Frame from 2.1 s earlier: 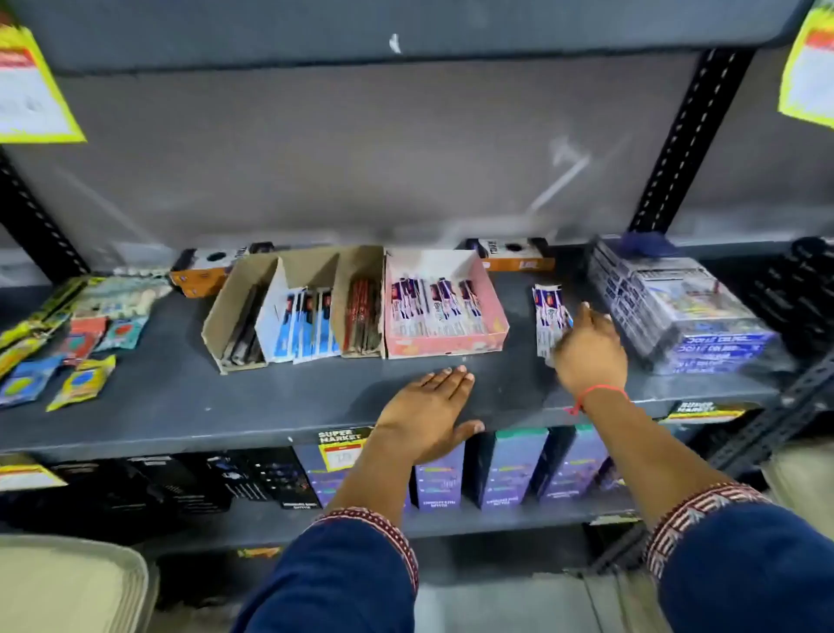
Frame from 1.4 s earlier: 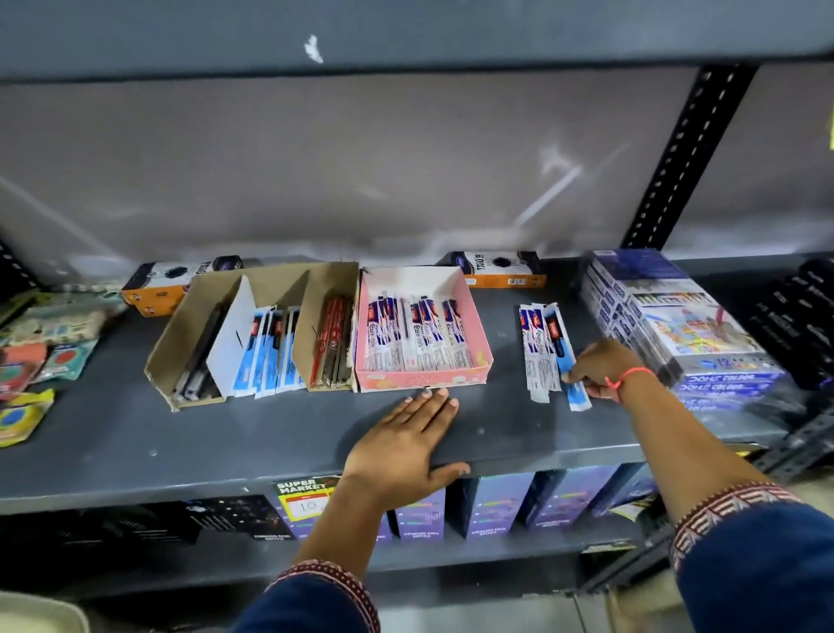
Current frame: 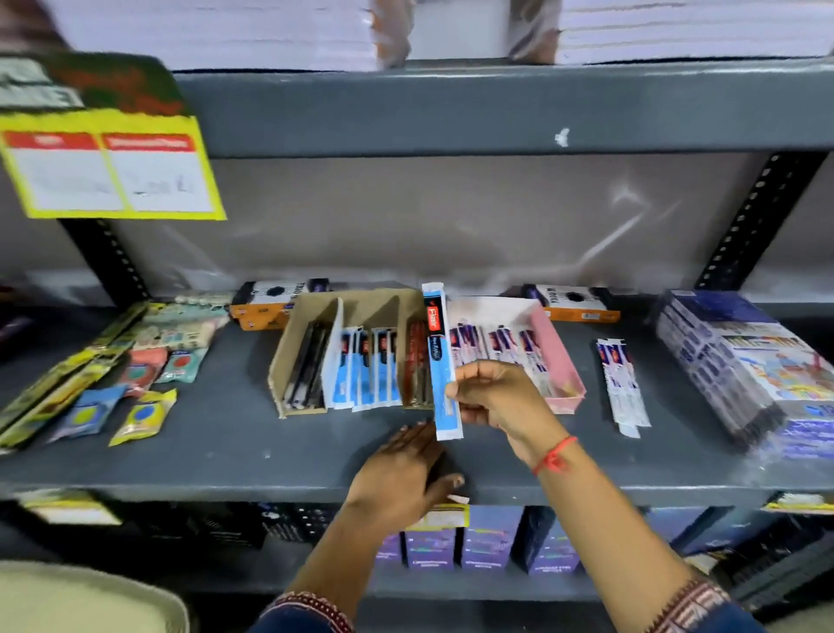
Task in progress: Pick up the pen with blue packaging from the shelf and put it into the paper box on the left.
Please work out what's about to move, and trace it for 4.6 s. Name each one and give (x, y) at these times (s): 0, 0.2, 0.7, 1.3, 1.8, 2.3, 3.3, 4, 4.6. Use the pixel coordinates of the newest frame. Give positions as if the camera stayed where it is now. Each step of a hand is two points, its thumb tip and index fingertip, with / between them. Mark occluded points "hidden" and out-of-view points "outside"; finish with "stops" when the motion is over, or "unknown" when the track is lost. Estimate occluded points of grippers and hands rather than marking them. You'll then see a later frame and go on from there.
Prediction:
pen in blue packaging: (440, 360) (380, 358) (380, 380) hidden hidden hidden hidden hidden hidden
pen in blue packaging: hidden hidden hidden hidden hidden hidden (607, 386) (590, 378) (613, 387)
left hand: (461, 469)/(449, 422) (383, 453)/(375, 409) (371, 458)/(363, 416) (374, 452)/(367, 407) (513, 468)/(504, 417) (552, 473)/(539, 413) stops
right hand: (444, 393)/(450, 386) (385, 383)/(385, 365) (370, 343)/(372, 339) (411, 309)/(407, 302) (633, 381)/(649, 372) (624, 399)/(635, 400) (634, 392)/(648, 386) (606, 389)/(610, 393) (603, 395)/(622, 393)

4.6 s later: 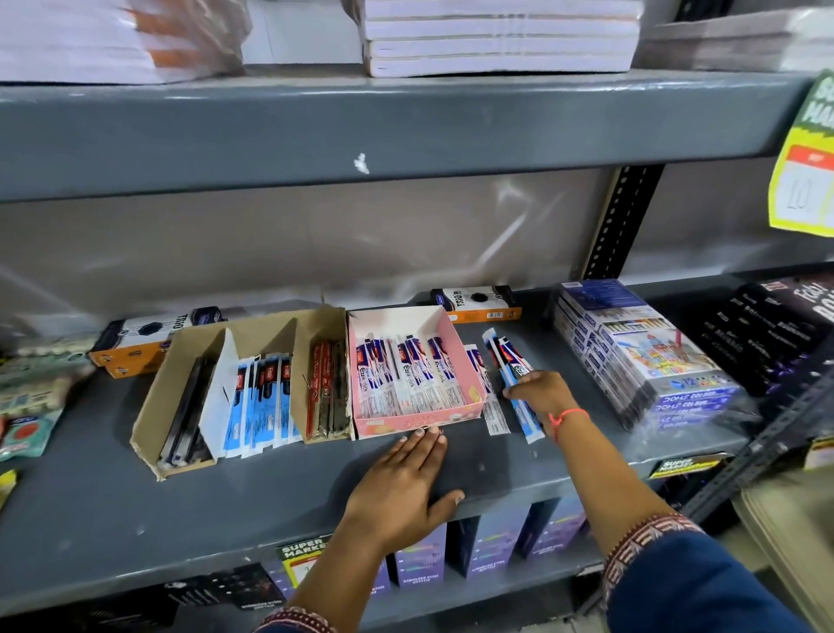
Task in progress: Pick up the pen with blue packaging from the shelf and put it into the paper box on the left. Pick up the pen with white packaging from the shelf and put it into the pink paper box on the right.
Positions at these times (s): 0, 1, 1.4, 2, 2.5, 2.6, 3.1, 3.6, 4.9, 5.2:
pen in blue packaging: (513, 386) (364, 419) (350, 427) (259, 374) (255, 390) (263, 389) (282, 396) stops
pen in white packaging: (521, 368) (521, 368) (521, 368) (521, 368) (521, 368) (521, 368) (521, 368) (521, 368) (512, 337) (500, 343)
left hand: (459, 488)/(445, 426) (349, 498)/(339, 437) (334, 513)/(339, 439) (251, 500)/(228, 455) (246, 519)/(231, 481) (247, 520)/(230, 482) (244, 503)/(227, 456) (317, 486)/(283, 441) (447, 475)/(434, 426) (448, 477)/(433, 427)
right hand: (506, 395)/(520, 393) (360, 471)/(365, 459) (355, 484)/(352, 466) (270, 386)/(254, 360) (261, 380)/(263, 390) (267, 386)/(271, 396) (271, 350)/(272, 354) (427, 316)/(423, 316) (506, 367)/(514, 360) (497, 376)/(497, 370)

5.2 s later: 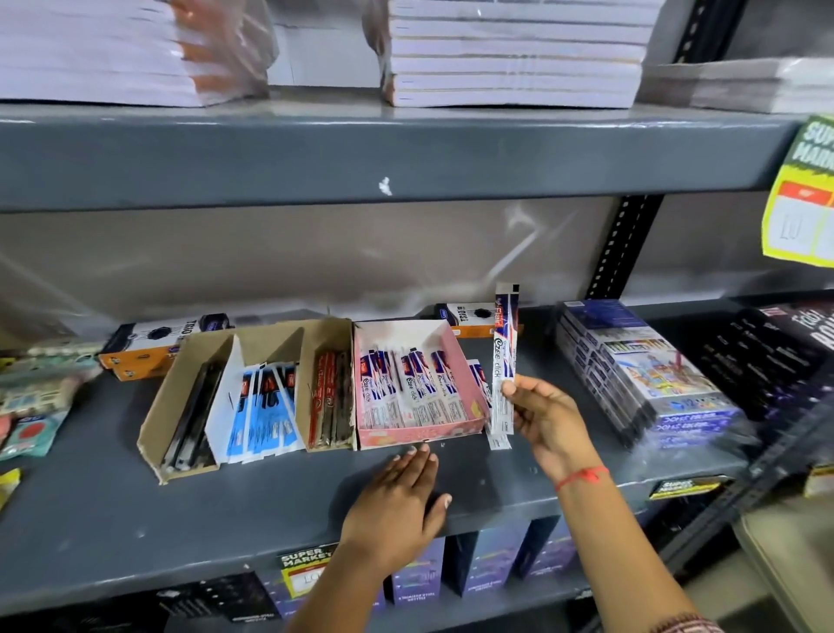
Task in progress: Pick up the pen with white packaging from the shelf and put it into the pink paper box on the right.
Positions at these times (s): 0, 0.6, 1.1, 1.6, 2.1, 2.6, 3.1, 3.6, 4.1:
pen in white packaging: (503, 359) (439, 375) hidden hidden hidden hidden hidden hidden hidden
pen in white packaging: (486, 401) (486, 401) (486, 401) (490, 399) (506, 371) (482, 361) (433, 365) hidden hidden
left hand: (448, 490)/(435, 440) (452, 511)/(436, 478) (450, 492)/(436, 441) (448, 491)/(434, 440) (449, 491)/(435, 439) (450, 492)/(436, 439) (414, 487)/(403, 441) (362, 505)/(355, 471) (365, 516)/(358, 475)
right hand: (500, 391)/(500, 384) (462, 377)/(447, 374) (516, 376)/(509, 362) (503, 412)/(505, 406) (494, 413)/(503, 406) (475, 400)/(482, 394) (444, 391)/(439, 385) (434, 387)/(434, 385) (414, 396)/(410, 389)

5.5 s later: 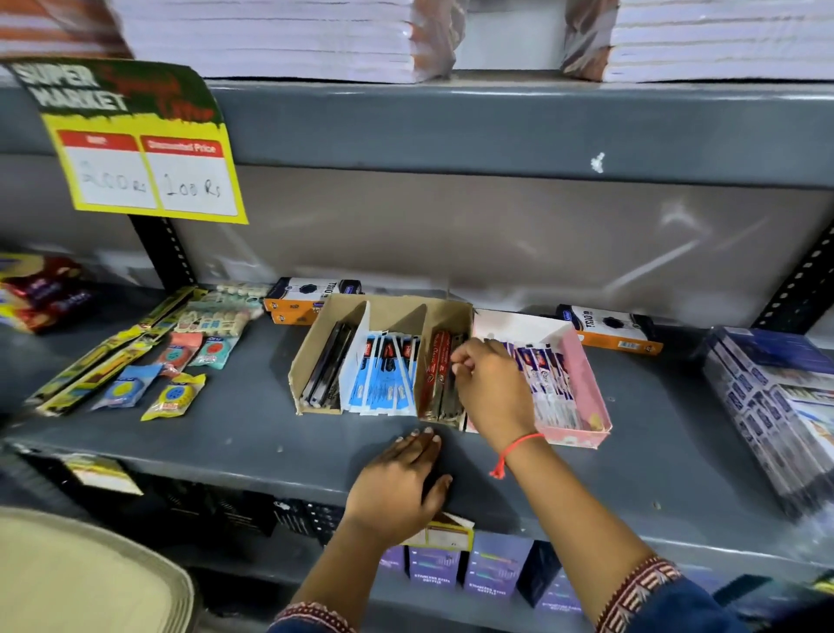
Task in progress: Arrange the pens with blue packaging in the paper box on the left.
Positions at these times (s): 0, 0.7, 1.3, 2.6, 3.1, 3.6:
pen in blue packaging: (404, 375) (390, 362) hidden hidden hidden hidden
left hand: (447, 470)/(438, 424) (352, 459)/(349, 419) (344, 471)/(341, 440) (340, 464)/(342, 447) stops
right hand: (465, 365)/(452, 359) (396, 395)/(401, 383) (389, 395)/(394, 390) (396, 367)/(397, 369) (399, 364)/(402, 361) (398, 372)/(401, 371)

